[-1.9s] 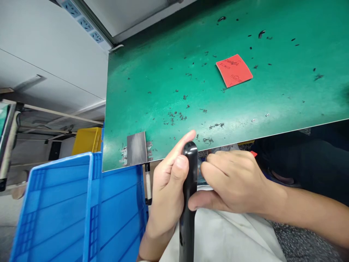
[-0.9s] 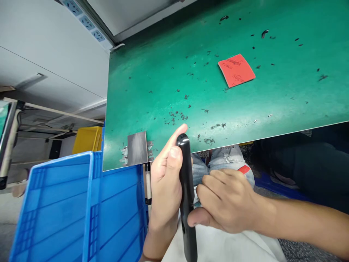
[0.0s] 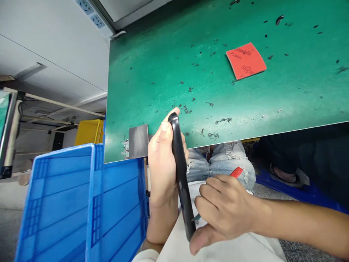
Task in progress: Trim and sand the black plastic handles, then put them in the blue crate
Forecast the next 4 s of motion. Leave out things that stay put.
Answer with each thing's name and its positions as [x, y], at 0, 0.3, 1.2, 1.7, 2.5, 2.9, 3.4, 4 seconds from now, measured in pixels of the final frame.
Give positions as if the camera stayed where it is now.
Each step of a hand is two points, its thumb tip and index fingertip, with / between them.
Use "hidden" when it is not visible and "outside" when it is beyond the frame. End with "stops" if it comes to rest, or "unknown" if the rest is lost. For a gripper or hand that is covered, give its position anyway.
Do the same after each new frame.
long black plastic handle: [182, 177] [178, 169] [156, 159] [156, 139] [179, 133] [166, 144] [154, 168] [155, 154]
red-handled trimming knife: [218, 194] [217, 197] [239, 124] [250, 88] stops
left hand: [165, 118]/[178, 109] [161, 115]/[173, 108] [124, 117]/[135, 114] [101, 118]/[107, 117] [103, 140]/[94, 132] [116, 162]/[78, 149] [105, 135]/[120, 119] [149, 113]/[157, 108]

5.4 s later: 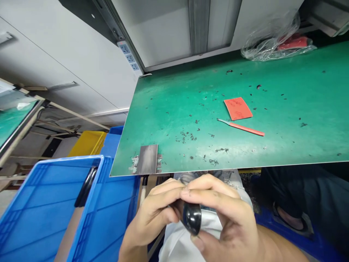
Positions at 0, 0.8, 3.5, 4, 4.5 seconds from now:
long black plastic handle: [191, 215] [166, 157] hidden [183, 175] hidden
red-backed sanding pad: [238, 108] [238, 108] [241, 132] [223, 130] [206, 127]
right hand: [188, 240]/[186, 197] [167, 169]/[161, 153] [247, 126]/[223, 127] unknown

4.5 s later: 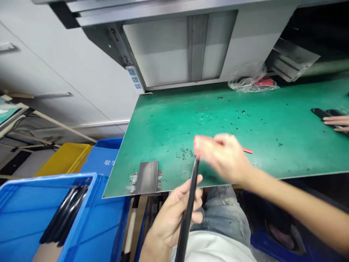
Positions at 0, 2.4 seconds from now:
red-backed sanding pad: [206, 147] [80, 220]
right hand: [201, 173]/[190, 170] [86, 192]/[81, 185]

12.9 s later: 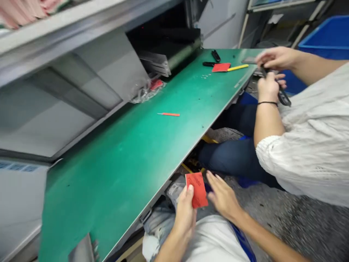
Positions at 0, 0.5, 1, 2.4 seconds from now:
red-backed sanding pad: [196, 190] [209, 184] hidden [138, 131]
left hand: [192, 179]/[196, 178] [215, 178]/[216, 179] unknown
right hand: [197, 203]/[192, 180] [225, 193]/[227, 187] unknown

